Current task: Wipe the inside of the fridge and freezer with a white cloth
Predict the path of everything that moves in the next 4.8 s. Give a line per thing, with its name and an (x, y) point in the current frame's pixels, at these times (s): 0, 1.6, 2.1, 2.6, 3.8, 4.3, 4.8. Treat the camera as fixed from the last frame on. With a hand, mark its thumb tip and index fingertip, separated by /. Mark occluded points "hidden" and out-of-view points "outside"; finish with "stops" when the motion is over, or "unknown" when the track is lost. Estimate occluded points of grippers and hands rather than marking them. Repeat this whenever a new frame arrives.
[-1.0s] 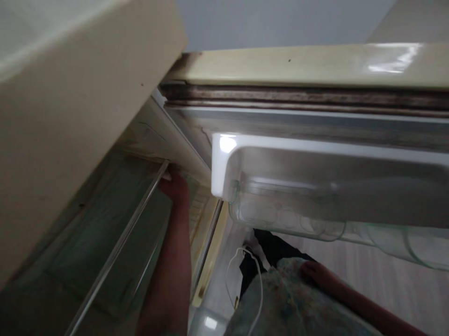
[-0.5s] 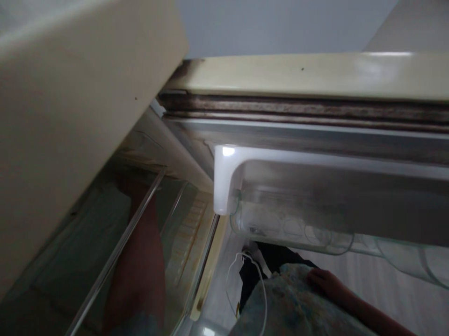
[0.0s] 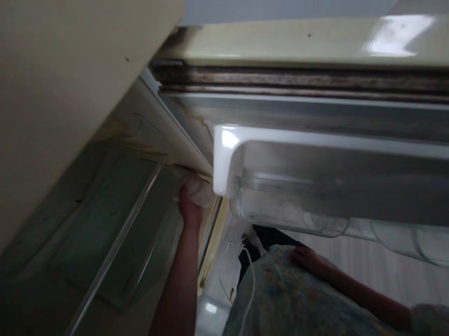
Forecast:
white wiping cloth: hidden (264, 250) (274, 225) (282, 205) (214, 321) outside outside
clear glass fridge shelf: hidden (165, 268) (174, 277) (178, 284) outside stops
cream fridge door with clear racks: (340, 154) (340, 154) (355, 129) (372, 99) (357, 97) stops
right hand: (290, 255)/(295, 263) (264, 246)/(258, 248) unknown

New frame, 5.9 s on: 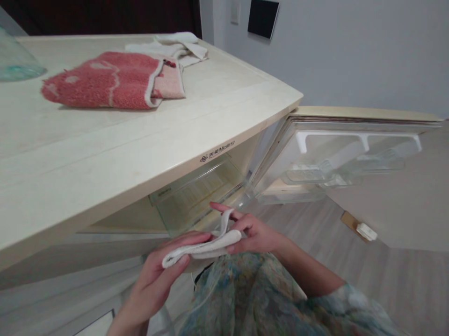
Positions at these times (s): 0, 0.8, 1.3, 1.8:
white wiping cloth: (207, 245) (212, 235) (224, 199) (213, 177)
left hand: (189, 251)/(203, 237) (208, 241)/(194, 215) (180, 251)/(173, 258) (203, 232)/(208, 237)
right hand: (228, 257)/(222, 250) (220, 251)/(219, 219) (229, 197)/(228, 199) (210, 181)/(209, 178)

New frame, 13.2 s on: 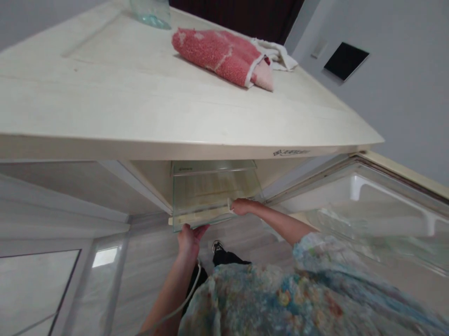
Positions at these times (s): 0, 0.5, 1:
white wiping cloth: (228, 205) (236, 205) (244, 204)

